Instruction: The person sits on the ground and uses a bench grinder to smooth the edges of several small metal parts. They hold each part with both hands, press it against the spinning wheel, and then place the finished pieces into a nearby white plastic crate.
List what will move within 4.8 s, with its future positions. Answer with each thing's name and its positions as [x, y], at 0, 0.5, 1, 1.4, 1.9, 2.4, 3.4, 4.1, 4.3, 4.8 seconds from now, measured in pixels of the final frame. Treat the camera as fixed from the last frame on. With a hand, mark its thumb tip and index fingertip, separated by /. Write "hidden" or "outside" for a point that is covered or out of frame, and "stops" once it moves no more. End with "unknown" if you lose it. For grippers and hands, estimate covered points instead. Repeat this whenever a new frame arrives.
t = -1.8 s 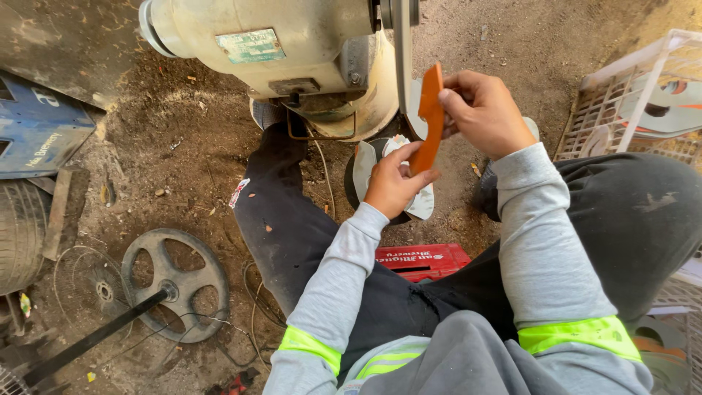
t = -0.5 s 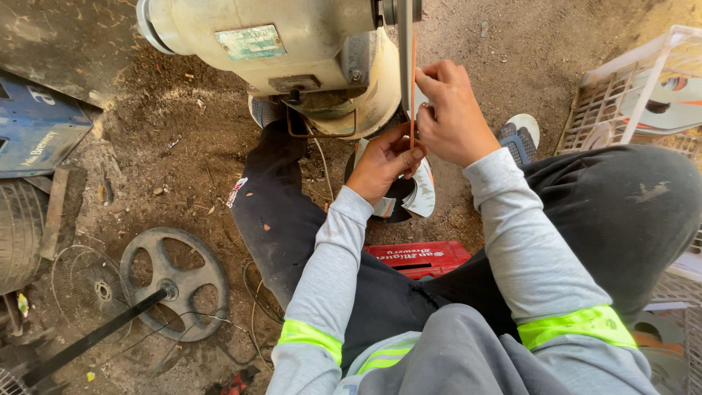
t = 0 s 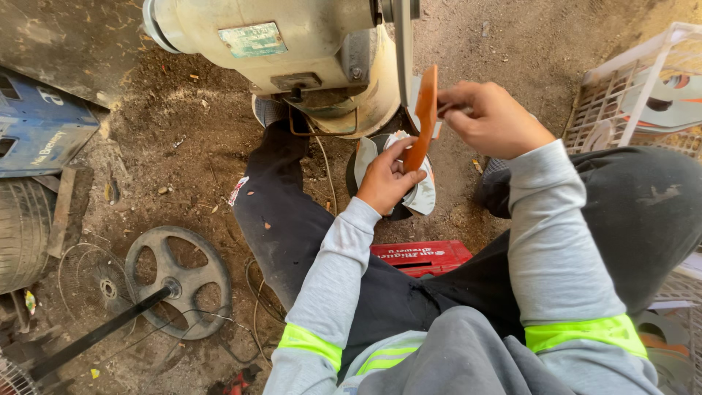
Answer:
orange curved flat part: [426, 118] [413, 111] [420, 95] [413, 80] [436, 149] [426, 115] [419, 115] [418, 114] [414, 88] [415, 118]
left hand: [424, 176]/[417, 143] [418, 170]/[422, 145] [423, 157]/[423, 136] [417, 137]/[424, 132] [465, 200]/[443, 179] [434, 167]/[420, 136] [435, 167]/[422, 145] [431, 165]/[424, 145] [425, 138]/[426, 127] [433, 166]/[408, 138]
right hand: [456, 118]/[436, 105] [435, 119]/[417, 82] [439, 109]/[426, 74] [432, 102]/[416, 55] [448, 162]/[438, 127] [474, 65]/[443, 79] [448, 105]/[426, 95] [442, 105]/[422, 88] [438, 87]/[414, 57] [450, 108]/[433, 105]

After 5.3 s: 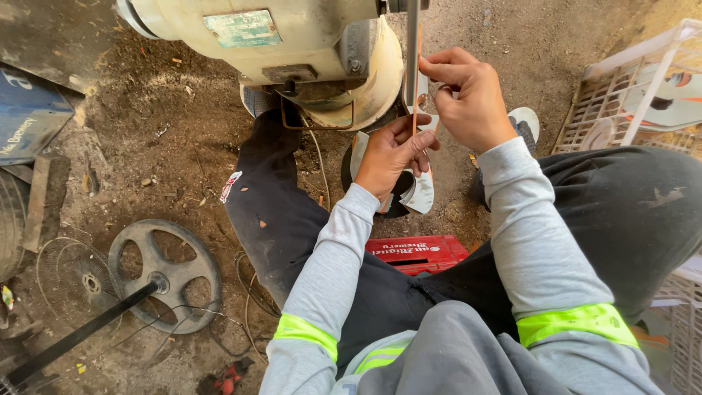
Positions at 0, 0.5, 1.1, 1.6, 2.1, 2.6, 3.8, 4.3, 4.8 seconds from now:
orange curved flat part: [417, 88] [422, 122] [418, 100] [436, 142] [438, 99] [421, 64] [416, 87] [424, 121] [424, 67]
left hand: [428, 134]/[431, 122] [424, 168]/[396, 139] [428, 150]/[430, 139] [410, 166]/[400, 127] [443, 154]/[422, 126] [425, 121]/[432, 113] [422, 155]/[424, 135] [405, 171]/[399, 141] [429, 132]/[431, 116]
right hand: [444, 88]/[420, 64] [470, 112]/[450, 107] [451, 102]/[425, 75] [446, 147]/[441, 135] [435, 120]/[450, 100] [438, 78]/[423, 42] [437, 109]/[419, 69] [462, 121]/[438, 103] [445, 81]/[427, 32]

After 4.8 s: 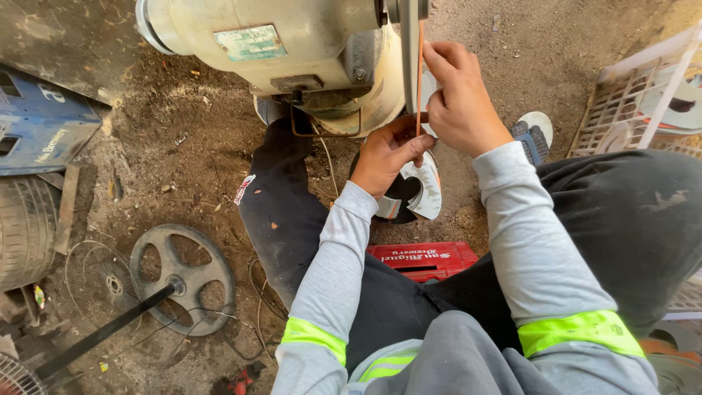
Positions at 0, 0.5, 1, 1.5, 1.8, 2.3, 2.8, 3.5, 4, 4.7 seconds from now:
orange curved flat part: [420, 79] [417, 136] [432, 161] [413, 174] [414, 176] [416, 175] [431, 186] stops
grey curved flat part: [361, 166] [361, 166] [361, 166] [361, 166] [363, 176] [364, 172] [373, 174] [439, 116] [423, 78] [430, 85]
left hand: [427, 142]/[430, 125] [424, 192]/[418, 169] [410, 189]/[390, 168] [390, 179]/[381, 174] [372, 174]/[349, 158] [368, 178]/[350, 158] [376, 170]/[335, 132] [418, 168]/[409, 140] [417, 143]/[423, 130] [421, 143]/[428, 132]
right hand: [442, 91]/[423, 44] [438, 149]/[411, 117] [438, 145]/[434, 130] [409, 177]/[430, 142] [409, 170]/[432, 136] [412, 166]/[427, 145] [404, 185]/[412, 176] [459, 77]/[443, 86] [439, 94]/[419, 58] [445, 91]/[427, 55]

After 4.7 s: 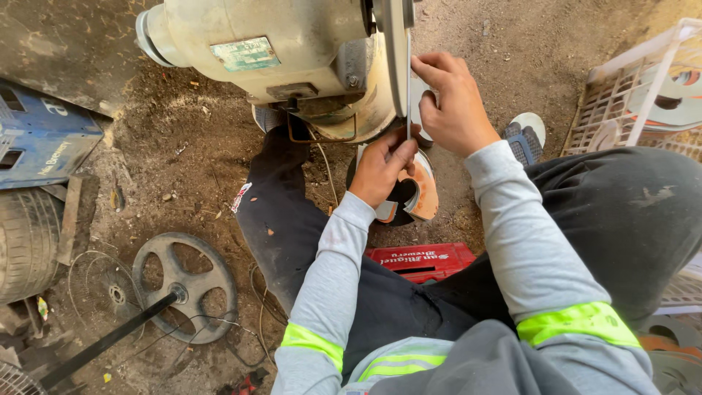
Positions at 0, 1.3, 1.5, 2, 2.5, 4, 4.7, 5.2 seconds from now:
grey curved flat part: [409, 88] [402, 102] [413, 140] [407, 85] [417, 136] [402, 94] [403, 90] [398, 127]
left hand: [410, 145]/[418, 134] [402, 156]/[410, 163] [414, 183]/[413, 164] [406, 135]/[414, 141] [418, 184]/[419, 174] [423, 150]/[422, 131] [425, 145]/[421, 122] [424, 175]/[414, 152]
right hand: [430, 94]/[412, 59] [420, 122]/[402, 78] [431, 139]/[407, 125] [422, 101]/[405, 58] [425, 154]/[403, 121] [427, 104]/[403, 70] [425, 94]/[404, 65] [427, 125]/[402, 107]

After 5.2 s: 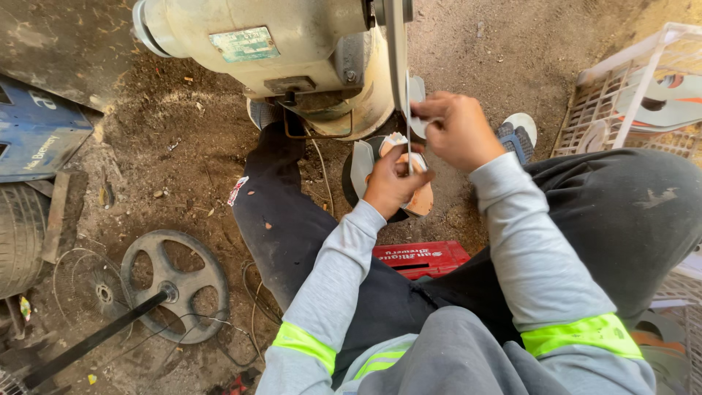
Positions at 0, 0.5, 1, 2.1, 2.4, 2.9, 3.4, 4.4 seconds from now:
grey curved flat part: [408, 123] [410, 90] [413, 130] [410, 131] [411, 115] [430, 136] [437, 106] [415, 88]
left hand: [431, 173]/[420, 149] [432, 145]/[428, 125] [420, 179]/[397, 146] [419, 180]/[392, 143] [435, 173]/[424, 151] [403, 167]/[386, 126] [451, 164]/[446, 139] [418, 140]/[428, 137]
right hand: [436, 122]/[411, 103] [431, 92]/[413, 65] [454, 123]/[433, 121] [458, 115]/[434, 113] [432, 106]/[418, 79] [447, 136]/[442, 128] [449, 113]/[462, 108] [429, 96]/[419, 61]

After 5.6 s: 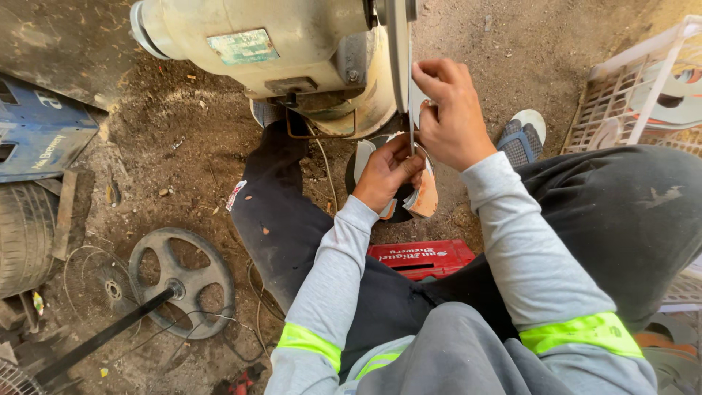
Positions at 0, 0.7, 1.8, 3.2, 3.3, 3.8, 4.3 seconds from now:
orange curved flat part: [426, 187] [426, 187] hidden [650, 285] [699, 293] outside outside
grey curved flat part: [411, 101] [400, 153] [420, 164] [521, 247] [542, 247] [645, 267] [656, 269]
stack of curved flat parts: [426, 190] [426, 190] [420, 171] [600, 277] [647, 282] outside outside
left hand: [421, 160]/[426, 144] [380, 155]/[377, 146] [390, 160]/[371, 145] [498, 208]/[498, 182] [535, 214]/[531, 176] [672, 214]/[669, 183] [691, 230]/[701, 200]
right hand: [433, 105]/[415, 68] [428, 157]/[426, 148] [424, 175]/[437, 156] [492, 316]/[487, 288] [504, 314]/[498, 284] [570, 330]/[572, 300] [575, 320]/[587, 290]

